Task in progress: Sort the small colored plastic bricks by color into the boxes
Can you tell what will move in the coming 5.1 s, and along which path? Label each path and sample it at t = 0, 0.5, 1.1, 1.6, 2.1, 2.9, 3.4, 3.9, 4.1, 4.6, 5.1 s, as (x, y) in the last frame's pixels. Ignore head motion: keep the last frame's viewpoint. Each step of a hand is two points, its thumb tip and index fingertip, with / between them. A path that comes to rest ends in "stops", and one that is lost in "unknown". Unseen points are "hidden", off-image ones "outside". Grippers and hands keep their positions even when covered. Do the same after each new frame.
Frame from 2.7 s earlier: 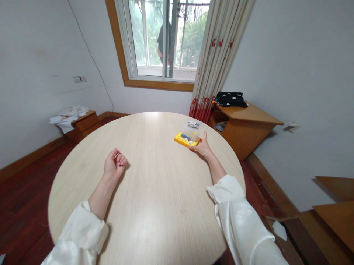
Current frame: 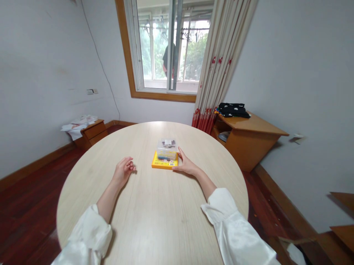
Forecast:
small clear case with label: (168, 143) (168, 143) (168, 143) (168, 143) (173, 145) (173, 147) (159, 162) (156, 166) (155, 167) (157, 171) (155, 172)
left hand: (132, 158)/(132, 159) (132, 158)/(132, 159) (133, 159)/(132, 161) (134, 159)/(132, 161) (137, 160)/(135, 163) (168, 176)/(167, 165) (157, 167)/(158, 159) (155, 168)/(152, 162) (156, 168)/(152, 163) (155, 169)/(153, 164) (152, 168)/(153, 160)
right hand: (172, 169)/(179, 147) (172, 169)/(179, 146) (173, 154)/(175, 139) (173, 154)/(171, 143) (172, 152)/(171, 146) (174, 153)/(172, 148) (162, 169)/(161, 164) (159, 171)/(157, 165) (159, 170)/(154, 164) (161, 166)/(157, 165) (164, 164)/(161, 160)

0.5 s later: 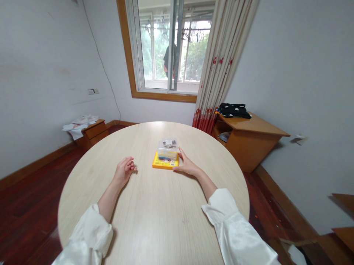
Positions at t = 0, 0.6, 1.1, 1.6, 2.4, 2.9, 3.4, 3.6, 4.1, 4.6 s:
small clear case with label: (169, 144) (169, 144) (169, 144) (173, 145) (173, 147) (160, 162) (156, 167) (155, 167) (157, 171) (155, 172)
left hand: (133, 158)/(133, 159) (134, 159)/(133, 161) (134, 159)/(133, 161) (137, 160)/(136, 163) (169, 176)/(168, 165) (157, 167)/(159, 160) (156, 168)/(153, 162) (157, 169)/(153, 164) (156, 169)/(154, 164) (152, 168)/(154, 160)
right hand: (172, 169)/(179, 146) (174, 154)/(176, 140) (173, 154)/(171, 144) (173, 152)/(172, 147) (174, 153)/(172, 148) (162, 169)/(161, 164) (159, 171)/(158, 165) (159, 170)/(155, 165) (162, 166)/(157, 165) (165, 164)/(162, 160)

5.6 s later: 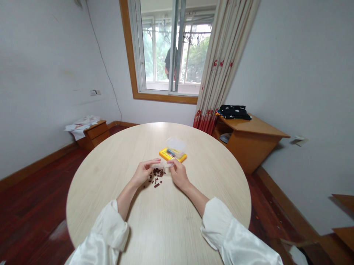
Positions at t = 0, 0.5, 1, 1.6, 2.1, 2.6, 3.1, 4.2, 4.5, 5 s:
small clear case with label: (160, 166) (144, 162) (125, 158) (130, 158) stops
clear hinged plastic box: (176, 144) (176, 144) (176, 144) (176, 146) (175, 149) (157, 164) (157, 165) (160, 170) (160, 169) (159, 163)
left hand: (158, 168)/(161, 163) (139, 157)/(135, 154) (127, 159)/(118, 158) (129, 161)/(129, 158) (134, 152)/(132, 154) (156, 162)/(156, 158) (160, 166)/(160, 161) (161, 167)/(159, 159) (160, 166)/(156, 154) (157, 164)/(156, 157)
right hand: (172, 166)/(167, 164) (171, 163)/(170, 159) (180, 155)/(181, 146) (180, 156)/(182, 149) (178, 158)/(178, 153) (159, 173)/(159, 162) (161, 168)/(157, 161) (168, 164)/(162, 164) (169, 163)/(163, 161) (175, 162)/(169, 157)

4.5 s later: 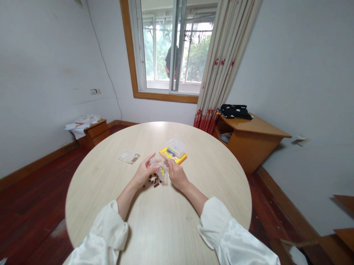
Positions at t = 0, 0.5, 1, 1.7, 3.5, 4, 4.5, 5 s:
clear hinged plastic box: (159, 169) (159, 163) (158, 162) (137, 146) (101, 165) stops
clear hinged plastic box: (176, 146) (176, 146) (176, 146) (176, 146) (177, 148) (177, 148) (178, 148) (158, 161)
left hand: (159, 166)/(155, 154) (156, 163)/(156, 157) (156, 167)/(157, 159) (135, 151)/(134, 149) (122, 159)/(117, 165) (123, 161)/(118, 165) (126, 157)/(122, 163) (159, 165)/(161, 160)
right hand: (169, 163)/(163, 161) (175, 162)/(169, 157) (179, 160)/(172, 156) (174, 159)/(173, 150) (178, 156)/(180, 149) (178, 155)/(180, 149) (179, 154)/(182, 149) (161, 169)/(162, 162)

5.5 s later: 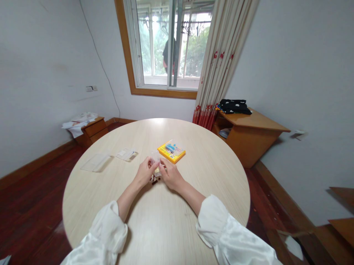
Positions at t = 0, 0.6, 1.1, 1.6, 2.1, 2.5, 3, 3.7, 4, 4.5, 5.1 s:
clear hinged plastic box: (155, 164) (157, 160) (158, 156) (159, 160) (140, 154) (144, 155) (143, 155) (144, 151) stops
clear hinged plastic box: (173, 149) (173, 149) (173, 149) (173, 149) (173, 149) (173, 149) (172, 151) (160, 157) (158, 161) (155, 165) (157, 166)
left hand: (159, 161)/(155, 165) (158, 159)/(157, 158) (152, 162)/(153, 156) (150, 163)/(154, 158) (144, 153)/(142, 149) (140, 155)/(141, 155) (140, 158)/(136, 161) (152, 157)/(154, 154) (153, 159)/(153, 152) (157, 163)/(154, 150) (153, 160)/(153, 149)
right hand: (159, 164)/(154, 162) (167, 159)/(161, 159) (172, 158)/(168, 155) (174, 158)/(169, 155) (170, 156)/(171, 147) (175, 156)/(178, 148) (176, 157)/(179, 150) (164, 161)/(168, 158) (160, 165)/(163, 163) (159, 165)/(157, 160) (169, 158)/(166, 163)

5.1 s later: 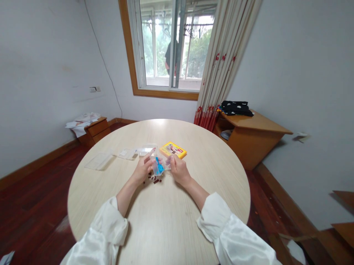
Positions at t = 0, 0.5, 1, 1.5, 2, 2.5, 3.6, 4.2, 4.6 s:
clear hinged plastic box: (160, 164) (159, 156) (158, 157) (158, 155) (158, 157) (146, 147) (142, 148) stops
left hand: (155, 159)/(155, 148) (149, 153)/(149, 150) (148, 155)/(147, 150) (150, 156)/(150, 151) (151, 158)/(149, 153) (144, 151)/(140, 153) (138, 151)/(136, 155) stops
right hand: (171, 157)/(167, 162) (174, 155)/(169, 157) (173, 155)/(168, 155) (174, 155)/(169, 155) (175, 154)/(170, 150) (174, 156)/(177, 147) (173, 162)/(180, 146) stops

